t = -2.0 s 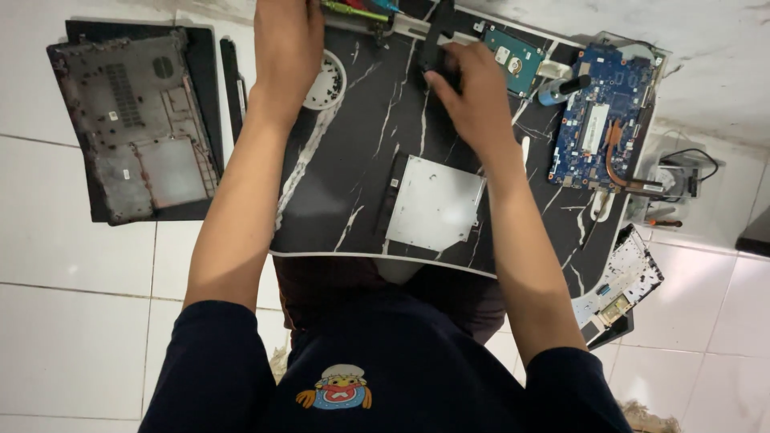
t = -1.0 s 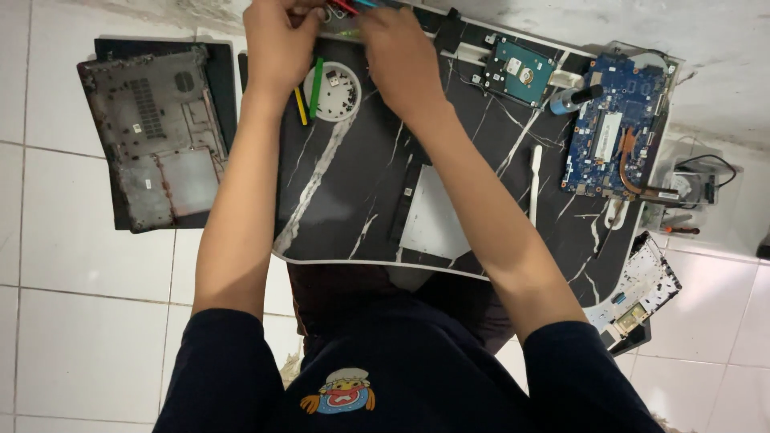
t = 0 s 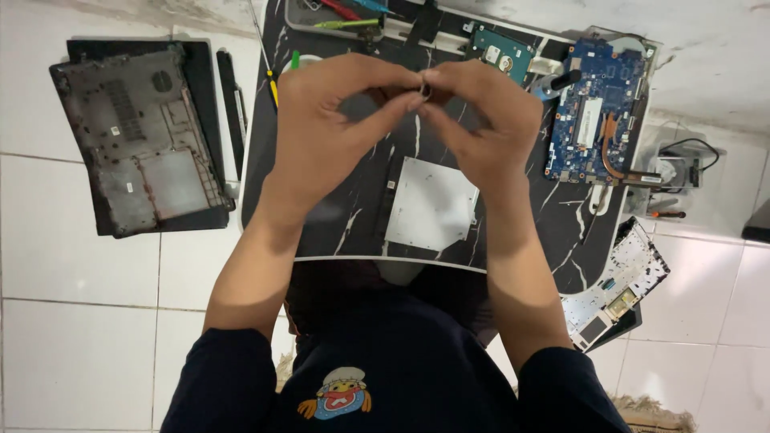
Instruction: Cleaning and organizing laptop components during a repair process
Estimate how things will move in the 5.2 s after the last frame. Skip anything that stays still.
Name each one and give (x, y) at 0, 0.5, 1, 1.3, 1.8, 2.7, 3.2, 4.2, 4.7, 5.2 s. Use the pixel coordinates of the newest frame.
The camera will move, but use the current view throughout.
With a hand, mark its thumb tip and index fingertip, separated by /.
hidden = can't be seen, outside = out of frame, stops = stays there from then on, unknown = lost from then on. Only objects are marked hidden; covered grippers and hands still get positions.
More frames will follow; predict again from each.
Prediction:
small metal ring: (423, 88) (427, 94) (471, 154) (514, 195) (541, 237) (553, 263) (518, 240) (469, 207) (467, 221) (464, 223)
small dark metal ring: (423, 90) (428, 96) (474, 158) (516, 197) (545, 239) (557, 264) (521, 241) (472, 210) (468, 224) (464, 226)
left hand: (419, 93)/(419, 82) (421, 90)/(422, 92) (459, 147)/(472, 143) (501, 217)/(516, 177) (540, 250)/(558, 219) (555, 275)/(575, 247) (546, 280)/(561, 258) (470, 224)/(468, 200) (462, 236)/(465, 233) (461, 236)/(462, 231)
right hand: (420, 103)/(431, 77) (421, 109)/(432, 85) (471, 167)/(483, 143) (516, 210)/(521, 177) (545, 249)/(547, 218) (560, 266)/(553, 243) (546, 267)/(547, 246) (470, 210)/(483, 201) (461, 225)/(475, 214) (466, 223)/(470, 209)

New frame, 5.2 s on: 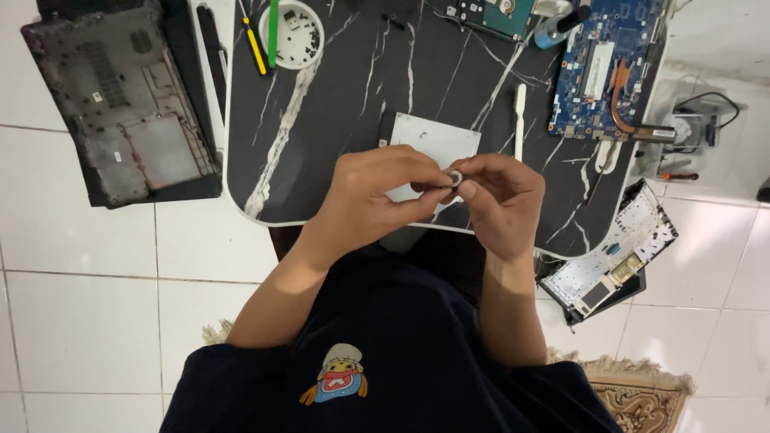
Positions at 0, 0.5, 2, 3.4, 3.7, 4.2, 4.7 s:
small metal ring: (455, 178) (468, 152) (410, 71) (304, 55) (306, 60) (311, 63) (345, 73)
small dark metal ring: (455, 180) (467, 155) (412, 71) (362, 81) (359, 81) (341, 12) outside
left hand: (450, 189)/(451, 183) (392, 119)/(397, 105) (412, 80)/(412, 65) (310, 58)/(295, 52) (309, 60)/(297, 52) (315, 65)/(305, 57) (349, 80)/(342, 70)
right hand: (458, 179)/(464, 165) (478, 155)/(474, 144) (417, 78)/(412, 71) (364, 96)/(366, 65) (368, 95)/(356, 65) (350, 20)/(336, 4) (397, 65)/(398, 50)

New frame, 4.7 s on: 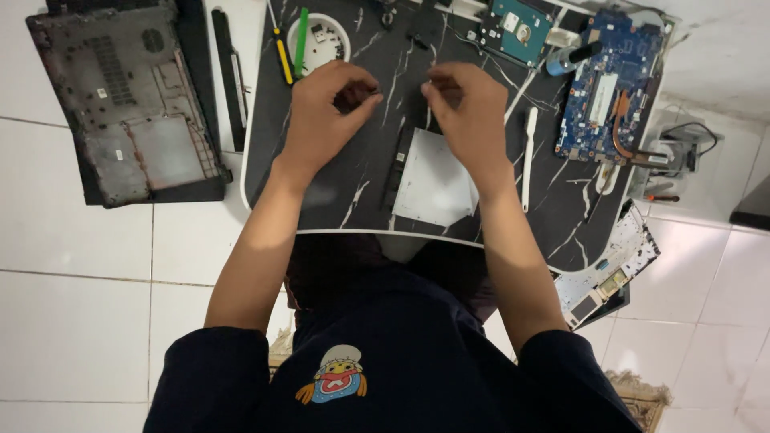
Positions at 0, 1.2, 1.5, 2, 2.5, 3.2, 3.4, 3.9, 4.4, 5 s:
small metal ring: (377, 91) (394, 103) (394, 103) (394, 103) (394, 103) (394, 103) (394, 103) (410, 98) (470, 112) (472, 117)
small dark metal ring: (387, 19) (390, 12) (390, 9) (396, 42) (405, 54) (370, 31) (376, 33) (378, 28) (373, 26) (379, 31)
right hand: (426, 86)/(427, 73) (392, 22)/(392, 10) (392, 13)/(389, 26) (398, 40)/(400, 34) (402, 56)/(408, 49) (371, 32)/(380, 14) (391, 53)/(399, 32) (413, 100)/(413, 85) (470, 115)/(471, 105) (472, 123)/(471, 110)

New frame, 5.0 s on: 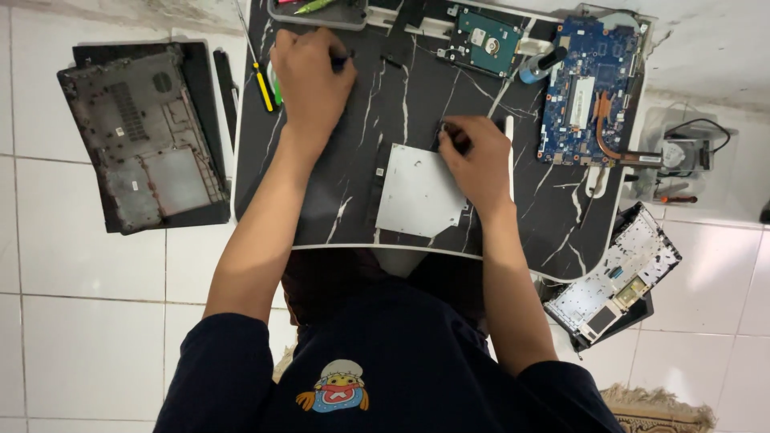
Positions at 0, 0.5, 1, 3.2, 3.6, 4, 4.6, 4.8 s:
small dark metal ring: (350, 54) (353, 29) hidden (373, 16) (373, 14) (434, 99) (426, 99) (424, 100)
left hand: (347, 61)/(338, 57) (349, 34)/(349, 30) (390, 8)/(380, 21) (350, 98)/(347, 101) (350, 98)/(348, 99) (373, 139)/(365, 103) (394, 232)/(402, 140) (395, 233)/(402, 135)
right hand: (443, 133)/(442, 121) (392, 79)/(388, 56) (404, 93)/(405, 66) (381, 13)/(390, 10) (385, 14)/(381, 7) (434, 107)/(431, 94) (460, 152)/(461, 129) (436, 127)/(434, 113)

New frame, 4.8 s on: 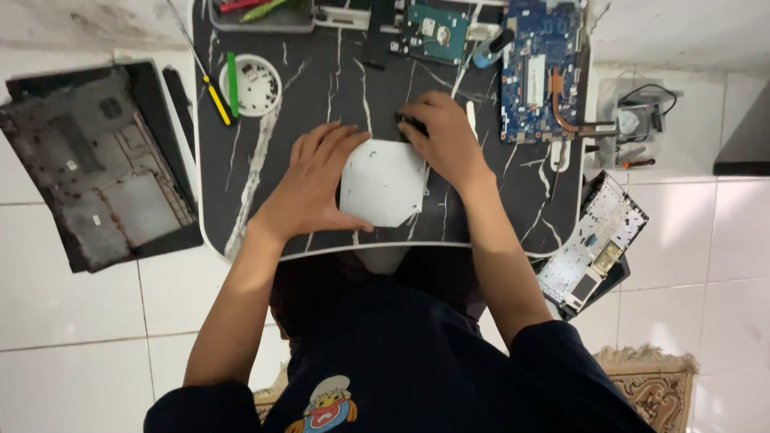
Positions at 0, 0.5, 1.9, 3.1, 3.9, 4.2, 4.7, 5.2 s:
small metal ring: (401, 119) (382, 99) (390, 94) (376, 98) (422, 110) (429, 95) (406, 114) (413, 111)
small dark metal ring: (391, 101) (383, 101) (371, 97) (378, 95) (398, 85) (405, 81) stops
left hand: (375, 234)/(368, 136) (380, 113)/(380, 92) (365, 94)/(366, 81) (365, 99)/(373, 85) (326, 96)/(377, 79) (352, 108)/(375, 88) (399, 121)/(404, 120) (321, 98)/(326, 138)
right hand: (401, 124)/(397, 110) (383, 108)/(387, 89) (391, 100)/(394, 82) (378, 117)/(382, 89) (421, 116)/(423, 102) (433, 97)/(429, 98) (411, 110)/(409, 127) (416, 115)/(427, 132)

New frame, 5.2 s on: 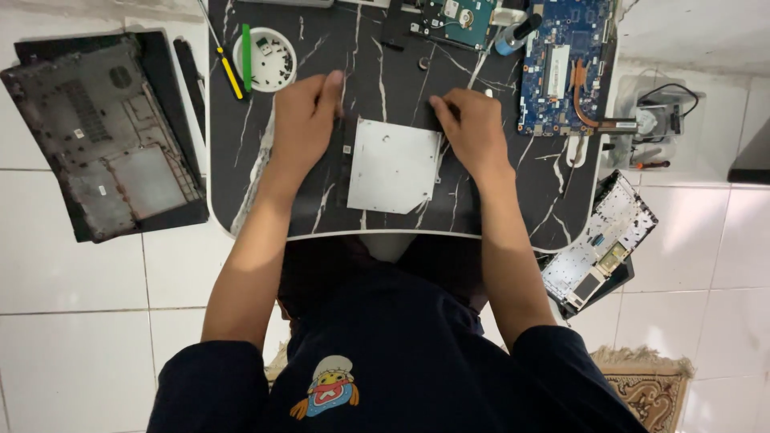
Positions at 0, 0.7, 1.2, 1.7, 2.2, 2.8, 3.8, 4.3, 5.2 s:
blue laptop motherboard: (565, 64) (565, 64) (565, 64) (565, 64) (565, 64) (569, 60) (703, 67) (728, 79) (602, 58)
left hand: (338, 75)/(341, 117) (315, 108)/(292, 152) (285, 93)/(317, 116) (279, 121)/(285, 131) (247, 102)/(228, 89) (255, 99)/(231, 88) (386, 59)/(383, 45) (350, 76)/(348, 65) (318, 108)/(318, 98)
right hand: (433, 100)/(443, 118) (559, 141)/(555, 152) (589, 164)/(596, 162) (575, 163)/(583, 166) (603, 116)/(651, 108) (509, 83)/(624, 28) (642, 101)/outside (663, 110)/outside (547, 82)/(641, 52)

